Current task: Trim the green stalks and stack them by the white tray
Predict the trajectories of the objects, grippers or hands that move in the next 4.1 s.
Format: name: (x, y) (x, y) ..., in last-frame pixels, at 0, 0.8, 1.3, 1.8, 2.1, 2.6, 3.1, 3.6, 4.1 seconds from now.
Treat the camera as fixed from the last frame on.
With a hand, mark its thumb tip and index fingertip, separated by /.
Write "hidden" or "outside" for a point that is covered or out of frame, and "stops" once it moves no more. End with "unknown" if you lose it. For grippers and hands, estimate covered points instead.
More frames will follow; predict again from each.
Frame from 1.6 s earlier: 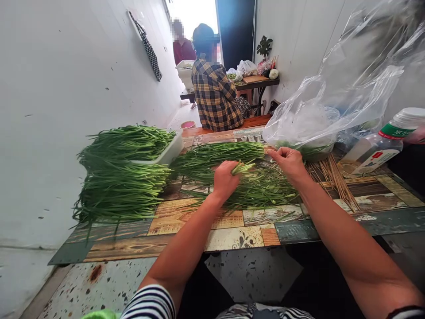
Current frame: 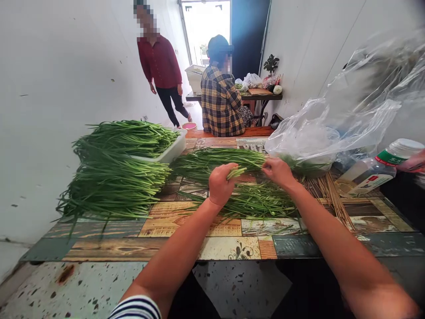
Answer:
bunch of green stalks: (232, 174) (215, 175) (217, 176) (217, 175) (217, 175) (217, 176) (219, 177) (216, 177) (242, 179)
left hand: (234, 171)/(238, 166) (244, 183)/(252, 175) (248, 184)/(254, 180) (251, 183)/(256, 179) (251, 183)/(256, 179) (251, 182)/(255, 177) (248, 184)/(253, 179) (242, 181)/(249, 176) (241, 178)/(251, 175)
right hand: (262, 169)/(262, 170) (259, 179)/(255, 179) (268, 170)/(270, 177) (260, 175)/(260, 179) (265, 165)/(263, 175) (268, 164)/(269, 176) (264, 163)/(262, 163) (260, 165)/(258, 165) (259, 178)/(257, 179)

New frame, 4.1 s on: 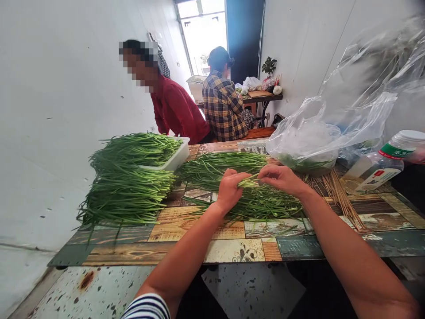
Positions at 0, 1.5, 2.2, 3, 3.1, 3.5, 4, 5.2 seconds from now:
bunch of green stalks: (243, 182) (242, 181) (239, 178) (233, 174) (237, 176) (242, 182) (243, 183) (230, 172)
left hand: (243, 181)/(252, 177) (246, 180)/(247, 183) (243, 178)/(245, 177) (240, 173)/(241, 170) (243, 176)/(245, 173) (245, 181)/(250, 179) (245, 183)/(250, 183) (235, 171)/(237, 166)
right hand: (260, 179)/(258, 180) (254, 180)/(252, 181) (267, 162)/(270, 173) (269, 168)/(268, 173) (267, 171)/(267, 176) (255, 179)/(255, 182) (264, 177)/(267, 185) (260, 166)/(259, 166)

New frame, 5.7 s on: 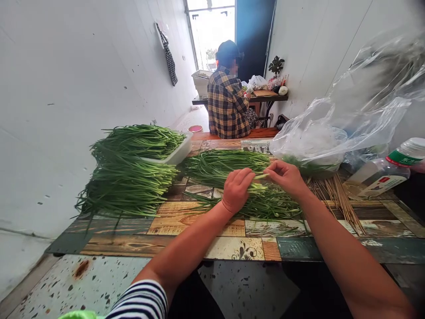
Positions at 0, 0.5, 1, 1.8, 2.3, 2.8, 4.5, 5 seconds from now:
bunch of green stalks: (224, 180) (246, 180) (248, 182) (251, 185) (159, 166) outside (126, 190) hidden
right hand: (263, 172)/(267, 176) (262, 176)/(261, 179) (260, 180)/(262, 184) unknown

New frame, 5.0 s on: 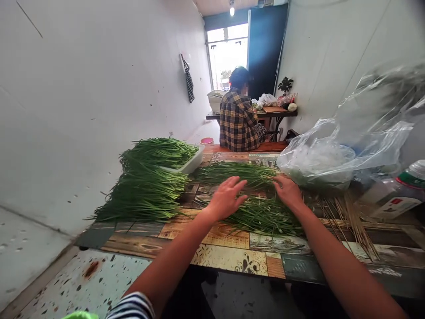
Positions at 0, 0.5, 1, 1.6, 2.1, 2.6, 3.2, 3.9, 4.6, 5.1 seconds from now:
small bunch of green stalks: hidden hidden hidden hidden (260, 192) (257, 194) (246, 188) (257, 191) (253, 194) (257, 198)
left hand: (245, 196)/(247, 184) (248, 184)/(249, 186) (240, 181)/(241, 181) (258, 197)/(264, 192) (257, 194)/(258, 194) (257, 194)/(257, 194) (242, 183)/(245, 183) (256, 193)/(257, 185) (250, 192)/(252, 194) (253, 193)/(256, 195)
right hand: (275, 183)/(272, 180) (274, 183)/(272, 186) (270, 181)/(271, 181) (273, 200)/(276, 201) (270, 189)/(274, 198) (260, 192)/(263, 202) (273, 179)/(274, 182) (267, 191)/(267, 192) (272, 194)/(273, 195) (268, 185)/(265, 194)

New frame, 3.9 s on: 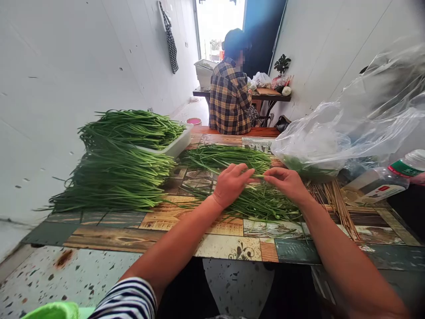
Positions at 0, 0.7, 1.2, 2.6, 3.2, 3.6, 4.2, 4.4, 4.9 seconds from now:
small bunch of green stalks: (252, 177) (247, 181) (252, 185) (243, 187) (246, 189) (236, 176) stops
left hand: (252, 180)/(253, 171) (245, 178)/(246, 180) (249, 179)/(251, 181) (251, 184)/(255, 183) (255, 185)/(256, 184) (236, 168)/(240, 166) (237, 169)/(241, 165) (239, 170)/(242, 165) (235, 177)/(243, 170)
right hand: (264, 178)/(262, 178) (267, 180)/(266, 181) (265, 171)/(260, 180) (259, 187)/(262, 193) (268, 182)/(277, 190) (272, 170)/(269, 168) (273, 174)/(270, 172) (272, 172)/(270, 172) (270, 169)/(269, 171)

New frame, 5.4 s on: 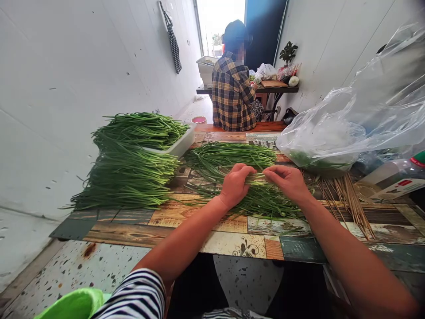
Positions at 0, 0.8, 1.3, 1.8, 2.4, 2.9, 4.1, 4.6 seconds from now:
small bunch of green stalks: (250, 178) (247, 178) (247, 178) (249, 181) (246, 184) (240, 175) (223, 177) (222, 176)
left hand: (246, 179)/(255, 173) (249, 178)/(251, 179) (250, 179)/(252, 180) (246, 183)/(251, 178) (242, 180)/(252, 177) (237, 166)/(243, 166) (244, 182)/(255, 176) (243, 181)/(253, 176)
right hand: (265, 172)/(263, 175) (264, 173)/(265, 176) (258, 173)/(261, 181) (274, 162)/(277, 180) (270, 166)/(267, 176) (271, 171)/(272, 175) (267, 170)/(264, 174) (276, 160)/(271, 168)

